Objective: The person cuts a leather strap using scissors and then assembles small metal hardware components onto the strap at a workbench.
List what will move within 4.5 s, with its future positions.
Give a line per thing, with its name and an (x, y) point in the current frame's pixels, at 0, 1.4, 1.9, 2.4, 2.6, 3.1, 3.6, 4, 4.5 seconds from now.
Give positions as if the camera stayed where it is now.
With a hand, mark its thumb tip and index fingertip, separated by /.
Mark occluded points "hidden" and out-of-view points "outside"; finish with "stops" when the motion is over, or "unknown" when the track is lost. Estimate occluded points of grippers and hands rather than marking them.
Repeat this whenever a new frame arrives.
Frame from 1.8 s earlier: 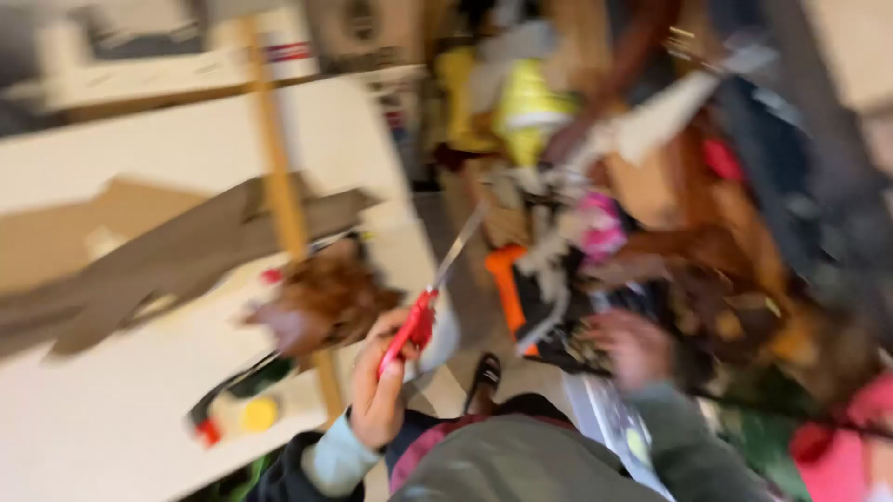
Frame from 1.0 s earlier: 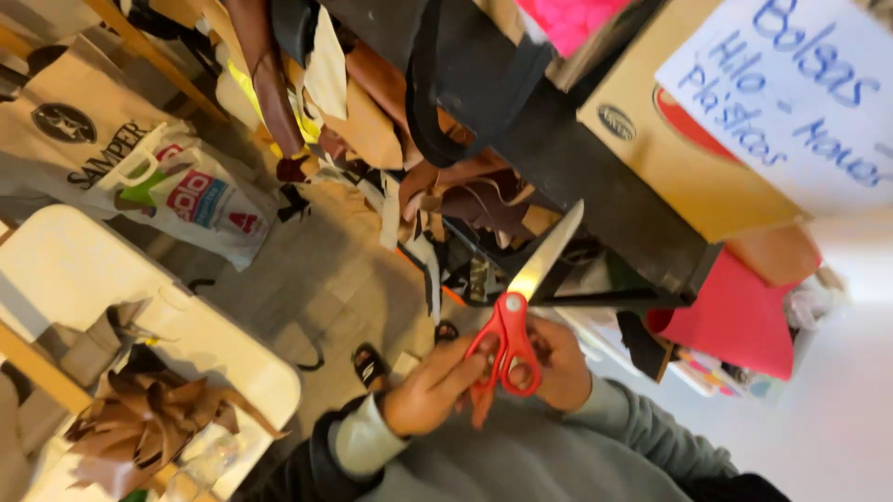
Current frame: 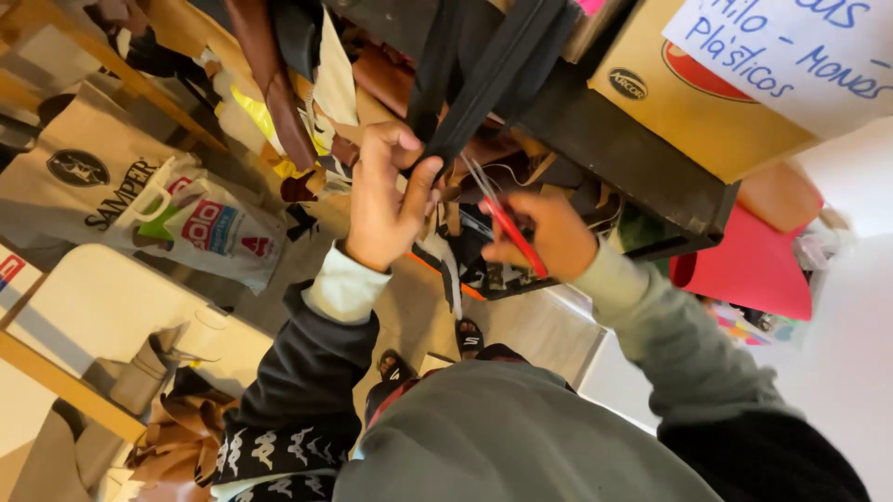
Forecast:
red-handled scissors: (500, 213) (498, 202) (518, 218) (562, 217) (570, 198) (575, 129) (536, 61) (589, 33) (628, 46)
black strap: (467, 112) (358, 231) (441, 181) (463, 169) (451, 159) (399, 150) (411, 139) (407, 140) (438, 110)
left hand: (438, 162)/(417, 147) (291, 352)/(272, 363) (401, 317)/(410, 307) (486, 31)/(471, 21) (494, 40)/(485, 40) (443, 35)/(444, 54) (451, 44)/(453, 21) (450, 49)/(430, 66) (464, 6)/(490, 29)
right hand: (473, 258)/(493, 241) (489, 240)/(492, 212) (502, 254)/(506, 229) (544, 260)/(551, 227) (549, 242)/(552, 206) (573, 178)/(579, 162) (532, 115)/(548, 102) (563, 65)/(572, 58) (568, 64)/(583, 54)

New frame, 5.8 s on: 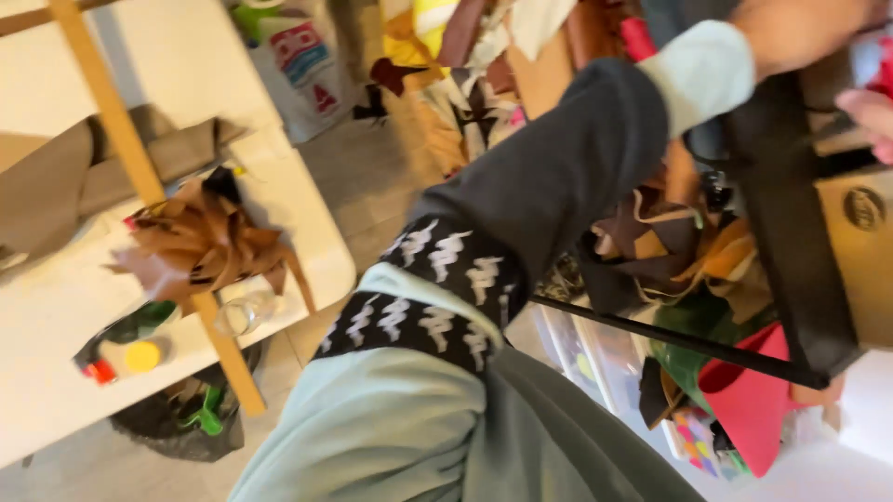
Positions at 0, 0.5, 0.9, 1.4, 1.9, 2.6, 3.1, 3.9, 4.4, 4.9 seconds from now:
red-handled scissors: hidden hidden outside (833, 77) (527, 242) (219, 453) (56, 398) (5, 398) (5, 398) hidden
left hand: (825, 26)/(812, 21) outside (153, 216)/(147, 225) (787, 25)/(772, 41) (473, 348)/(483, 342) outside outside outside outside outside

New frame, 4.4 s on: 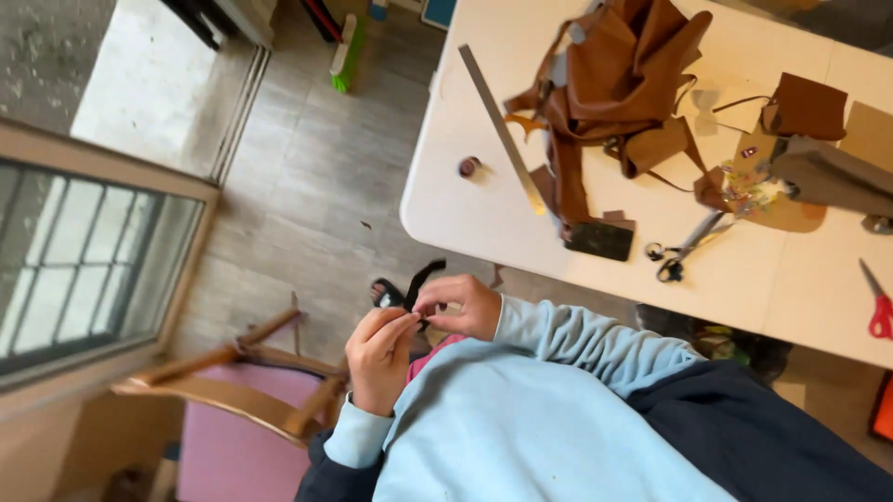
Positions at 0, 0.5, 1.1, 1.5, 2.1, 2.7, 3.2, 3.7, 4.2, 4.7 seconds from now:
black strap: (419, 283) (287, 71) outside outside outside outside outside outside outside outside
left hand: (411, 319)/(418, 318) (285, 80)/(298, 82) outside outside outside outside outside outside outside outside
right hand: (427, 315)/(421, 314) (296, 88)/(296, 99) outside (439, 93)/(422, 107) (440, 105)/(433, 106) (429, 210)/(415, 193) (528, 135)/(529, 144) outside outside outside/(763, 13)

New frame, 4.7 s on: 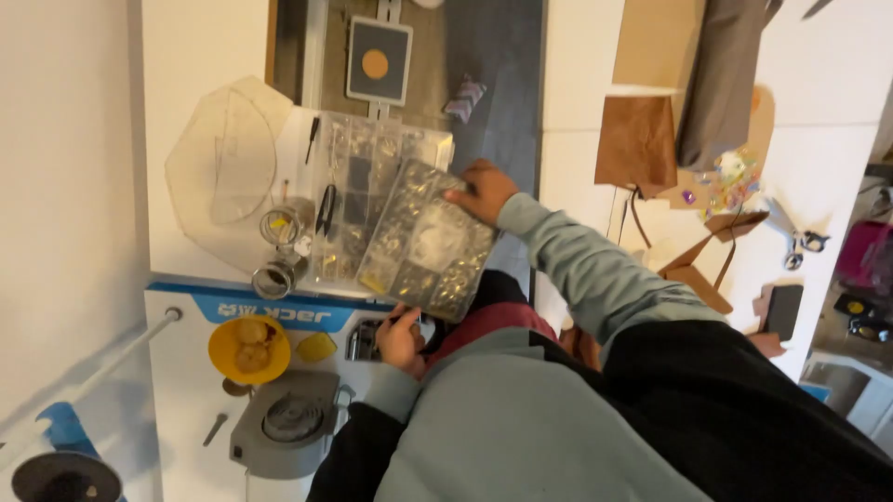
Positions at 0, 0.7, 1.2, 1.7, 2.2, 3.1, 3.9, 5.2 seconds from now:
black strap: (430, 332) (417, 335) (406, 337) (387, 354) (398, 386) (403, 331) hidden (326, 286)
small clear organizer box of silver hardware: (430, 240) (585, 215) (664, 46) stops
large clear compartment box of zipper sliders: (366, 188) (366, 188) (366, 188) (366, 188) (366, 188) (366, 188) (366, 188) (398, 197)
black thread snips: (325, 209) (325, 209) (325, 209) (325, 209) (332, 200) (264, 174) stops
left hand: (419, 307)/(407, 304) (511, 278)/(503, 237) (423, 324)/(417, 316) (395, 334)/(402, 345) (389, 373)/(395, 377) (414, 322)/(416, 326) (362, 287)/(329, 284) (341, 265)/(324, 260)
right hand: (446, 196)/(461, 189) (644, 211)/(607, 207) (690, 84)/(655, 92) (605, 110)/(638, 67) (335, 167)/(334, 164) (463, 153)/(470, 156) (417, 94)/(424, 78) (458, 179)/(463, 185)

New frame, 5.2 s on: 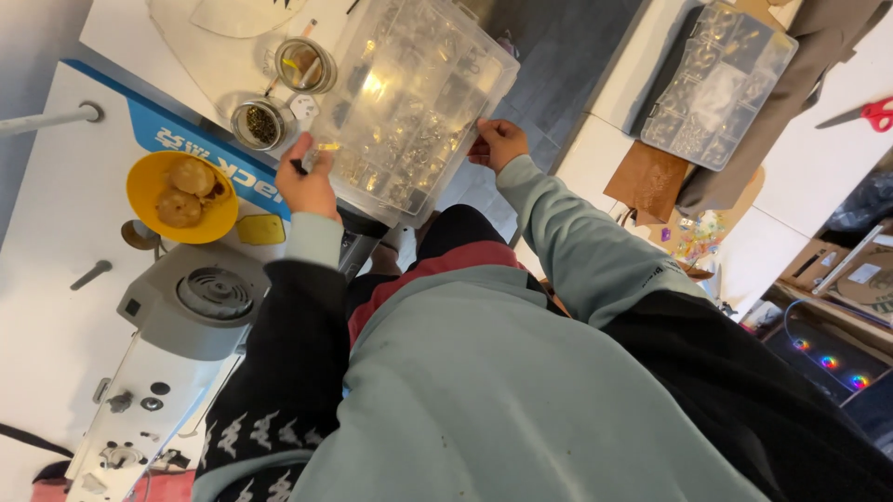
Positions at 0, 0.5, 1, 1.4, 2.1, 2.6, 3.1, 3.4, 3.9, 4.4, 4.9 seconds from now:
black strap: (299, 166) (427, 280) (438, 288) (414, 276) (375, 276) (369, 287) (371, 266) (383, 282) (396, 313) (376, 327) (359, 355)
large clear compartment box of zipper sliders: (412, 109) (409, 110) (409, 102) (391, 108) (406, 114) stops
small silver zipper slider: hidden hidden hidden hidden hidden hidden (480, 48) (432, 243) (424, 279) (407, 322) (381, 355)
left hand: (326, 149)/(307, 135) (456, 285)/(461, 246) (467, 297)/(475, 261) (446, 276)/(441, 253) (393, 269)/(384, 248) (365, 282)/(382, 276) (370, 264)/(369, 258) (373, 264)/(376, 258) (391, 294)/(392, 293) (376, 316)/(378, 318) (374, 330)/(377, 334)
right hand: (480, 120)/(480, 130) (534, 126)/(515, 123) (470, 24)/(487, 25) (456, 49)/(464, 54) (477, 49)/(470, 62) (466, 38)/(470, 53) (473, 54)/(485, 55) (444, 234)/(431, 220) (427, 286)/(420, 267) (397, 325)/(406, 320) (374, 358)/(378, 351)

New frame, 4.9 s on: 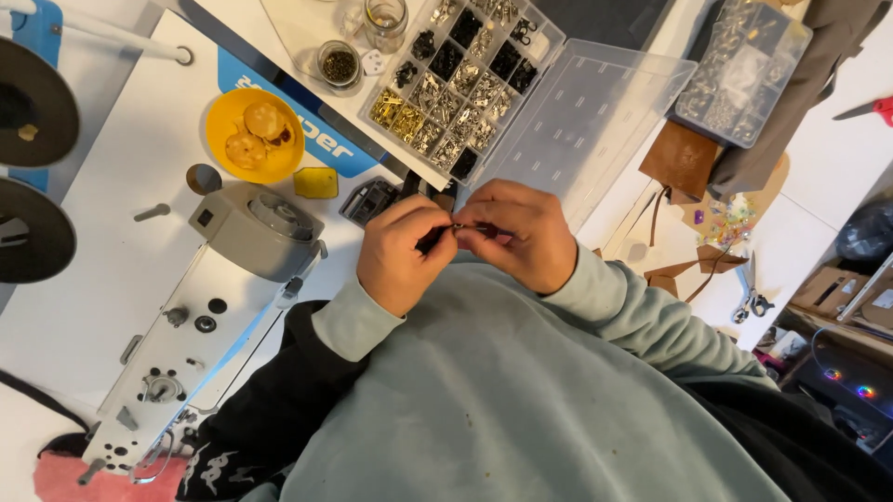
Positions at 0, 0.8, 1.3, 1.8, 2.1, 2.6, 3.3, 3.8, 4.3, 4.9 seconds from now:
black strap: (435, 236) (430, 243) (448, 235) (446, 239) (434, 242) (435, 241) (448, 240) (460, 236) (466, 223) (472, 217)
small silver zipper slider: (462, 226) (463, 222) (464, 219) (455, 228) (454, 231) (455, 229) (457, 227) (457, 246) (441, 234) (442, 230)
left hand: (448, 221)/(451, 223) (441, 228)/(447, 232) (446, 221)/(445, 224) (447, 226)/(446, 228) (447, 230)/(446, 231) (447, 228)/(449, 232) (446, 221)/(448, 224) (445, 232)/(450, 234) (437, 220)/(440, 221) (435, 219)/(432, 223)
right hand: (455, 228)/(459, 223) (455, 230)/(452, 224) (463, 218)/(460, 214) (454, 226)/(452, 223) (454, 231)/(448, 225) (457, 228)/(452, 225) (460, 228)/(455, 218) (463, 241)/(460, 227) (458, 224)/(466, 227) (455, 221)/(460, 203)

